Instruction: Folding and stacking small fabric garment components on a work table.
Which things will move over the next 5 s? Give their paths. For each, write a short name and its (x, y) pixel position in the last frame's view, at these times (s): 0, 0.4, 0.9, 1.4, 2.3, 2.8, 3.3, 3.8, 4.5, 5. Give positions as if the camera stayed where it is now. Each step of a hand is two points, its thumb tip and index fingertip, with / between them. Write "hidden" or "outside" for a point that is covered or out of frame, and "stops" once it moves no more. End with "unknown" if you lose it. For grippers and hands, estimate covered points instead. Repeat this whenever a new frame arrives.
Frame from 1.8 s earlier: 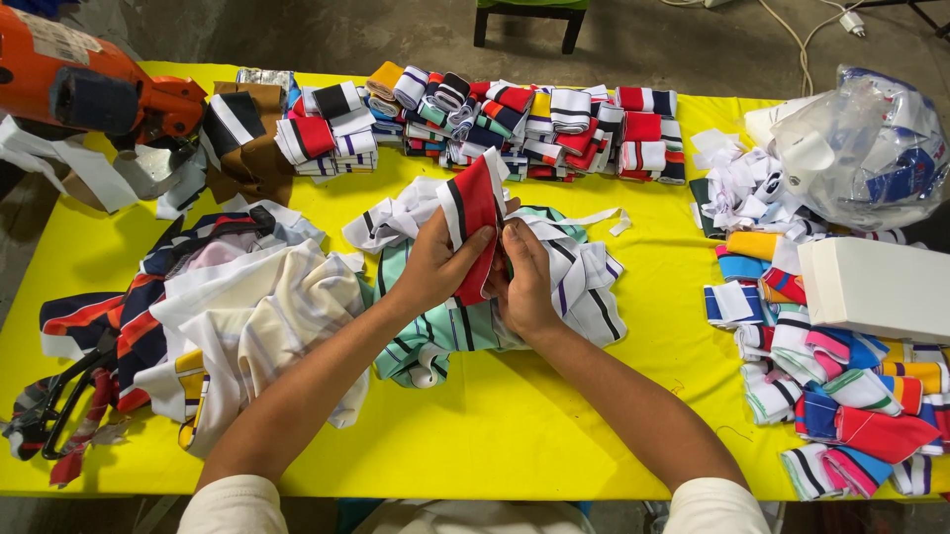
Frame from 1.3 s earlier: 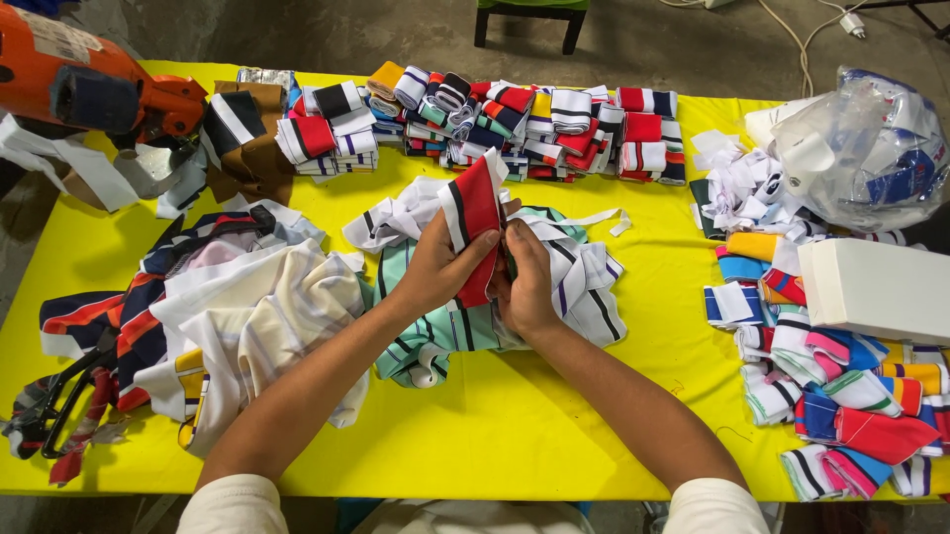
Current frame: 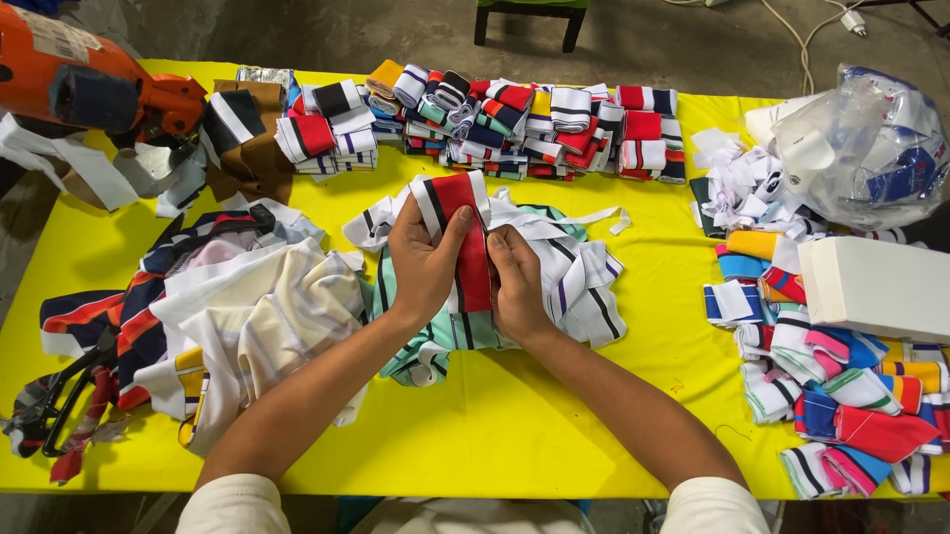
left hand: (460, 208)/(452, 187) (463, 212)/(454, 189) (469, 214)/(458, 191) (468, 214)/(459, 190) (473, 215)/(463, 193) (479, 219)/(469, 199) (483, 222)/(472, 200) (486, 225)/(474, 202) stops

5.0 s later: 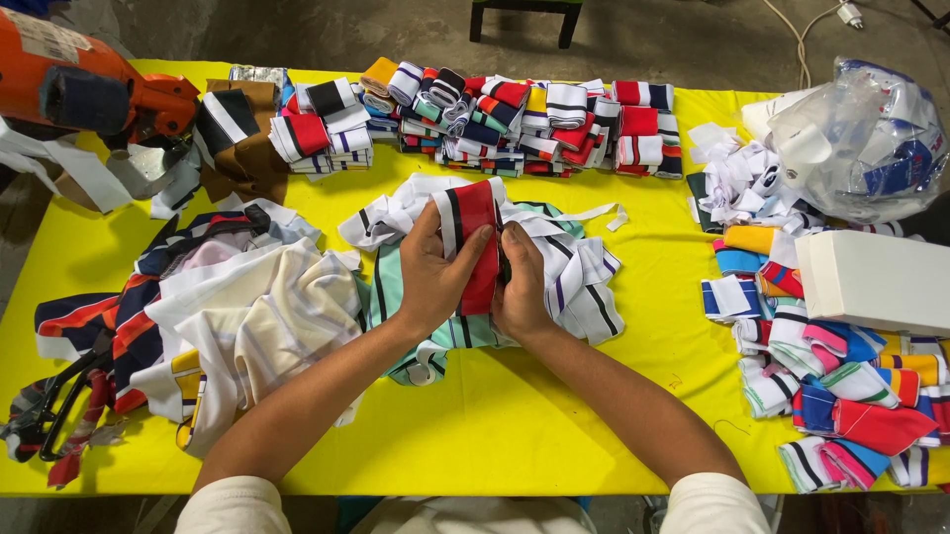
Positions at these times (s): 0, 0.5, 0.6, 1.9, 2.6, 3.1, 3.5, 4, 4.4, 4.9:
red collar band with black and white stripes: (477, 243) (475, 240) (471, 235) (469, 264) (462, 254) (435, 236) (443, 228) (422, 278) (442, 275) (437, 304)
small thread snips: (502, 255) (498, 252) (501, 238) (573, 172) (682, 161) (612, 194) (557, 255) (563, 273) (556, 266) (624, 207)
mint and white striped fabric bundle: (482, 300) (482, 300) (482, 300) (482, 300) (482, 300) (482, 300) (482, 295) (480, 306) (481, 328) (486, 345)
thin white fabric strip: (594, 214) (594, 214) (594, 214) (539, 183) (570, 202) (570, 202) (570, 202) (570, 202) (570, 202) (547, 197)
left hand: (486, 227)/(473, 198) (482, 225)/(469, 198) (476, 221)/(456, 186) (462, 215)/(480, 243) (440, 209)/(452, 182) (417, 199)/(432, 175) (456, 242)/(445, 256) (446, 243)/(449, 241) (475, 268)/(474, 232) (478, 282)/(472, 267)
right hand: (505, 227)/(491, 242) (501, 220)/(496, 252) (505, 214)/(493, 242) (560, 180)/(566, 179) (680, 170)/(690, 174) (593, 200)/(607, 197) (557, 275)/(560, 272) (555, 297)/(546, 291) (549, 292)/(531, 265) (603, 223)/(612, 210)

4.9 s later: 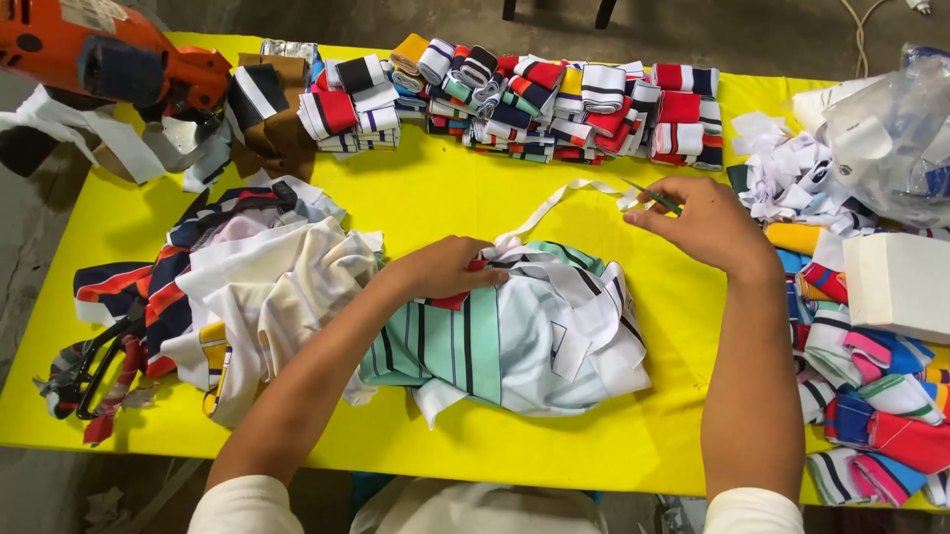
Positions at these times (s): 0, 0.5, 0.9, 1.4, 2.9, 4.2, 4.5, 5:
red collar band with black and white stripes: (457, 289) (501, 239) (511, 247) (522, 259) (472, 206) (454, 184) (450, 163) (458, 163)
small thread snips: (656, 199) (635, 189) (629, 184) (576, 197) (497, 177) (475, 168) (475, 165) (482, 178)
thin white fabric strip: (576, 185) (580, 197) (564, 200) (550, 213) (589, 199) stops
left hand: (499, 269)/(494, 253) (514, 245)/(508, 238) (517, 265)/(516, 250) (544, 223)/(567, 227) (459, 154)/(470, 153) (456, 148)/(454, 144) (456, 146)/(442, 129) (468, 156)/(454, 129)
right hand: (633, 214)/(643, 201) (616, 201)/(623, 182) (611, 186)/(615, 177) (551, 213)/(550, 196) (478, 190)/(477, 187) (486, 164)/(466, 192) stops

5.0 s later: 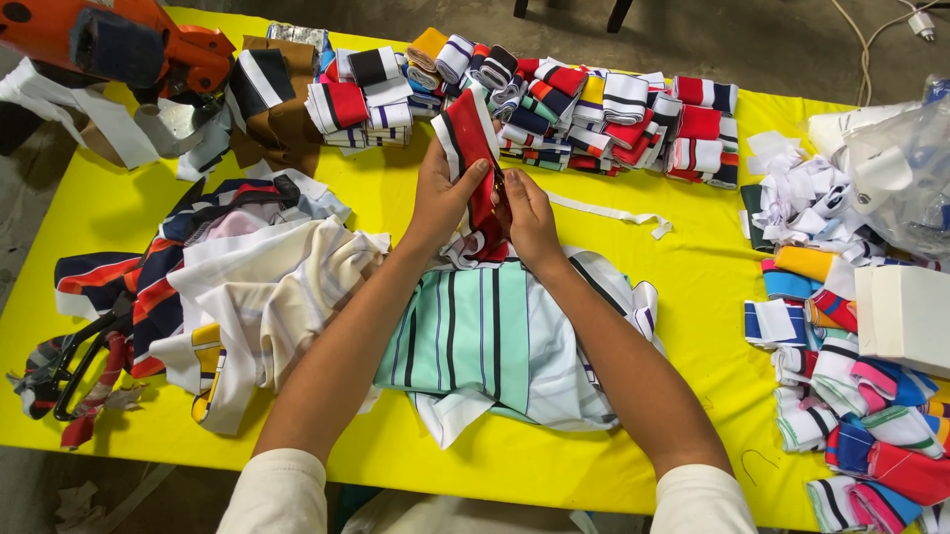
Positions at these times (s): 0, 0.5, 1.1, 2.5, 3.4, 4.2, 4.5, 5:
left hand: (485, 159)/(472, 131) (488, 163)/(478, 137) (476, 156)/(457, 133) (489, 166)/(459, 129) (495, 170)/(457, 125) (490, 171)/(450, 123) stops

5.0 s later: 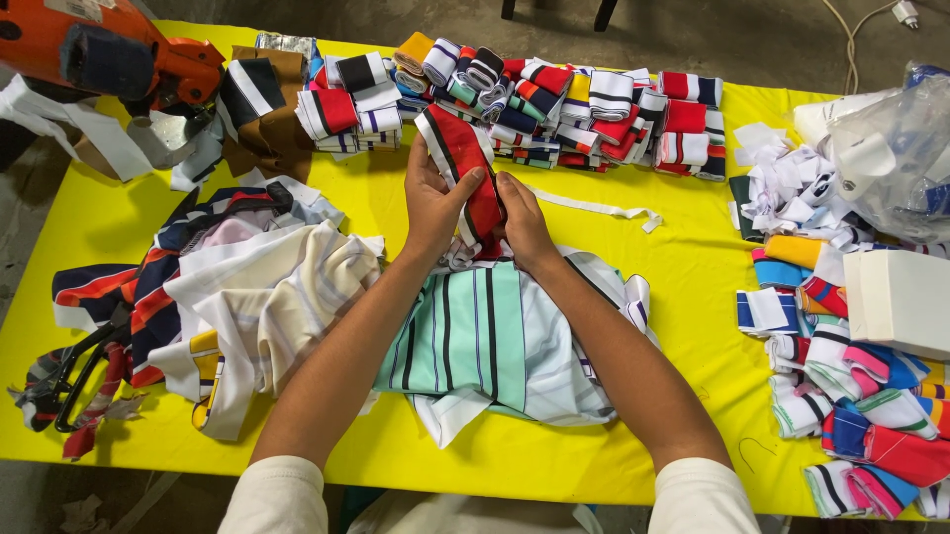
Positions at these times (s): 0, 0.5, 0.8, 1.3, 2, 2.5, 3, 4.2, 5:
red collar band with black and white stripes: (466, 174) (463, 170) (471, 174) (472, 173) (475, 177) (478, 178) (481, 182) (477, 197) (473, 196)
left hand: (479, 170)/(434, 123) (475, 167)/(429, 120) (485, 173)/(439, 121) (485, 175)/(440, 122) (491, 181)/(445, 125) (493, 183)/(451, 127) (498, 187)/(456, 128) (466, 161)/(466, 158) (460, 162)/(461, 155)

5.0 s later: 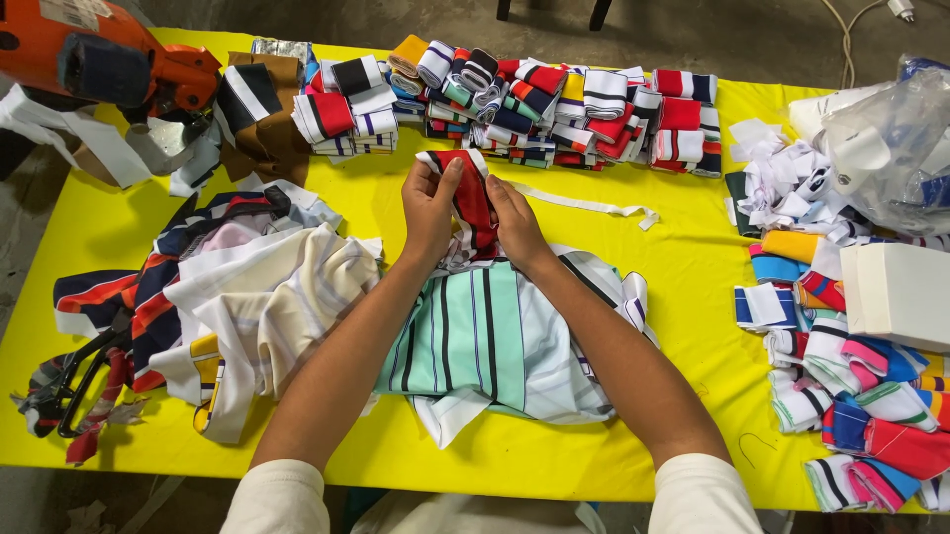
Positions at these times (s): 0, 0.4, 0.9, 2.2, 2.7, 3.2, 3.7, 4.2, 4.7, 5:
left hand: (456, 162)/(457, 155) (440, 158)/(448, 153) (450, 160)/(449, 151) (441, 159)/(440, 147) (445, 160)/(437, 136) (445, 162)/(437, 135) (447, 161)/(439, 135) (451, 164)/(440, 136) stops

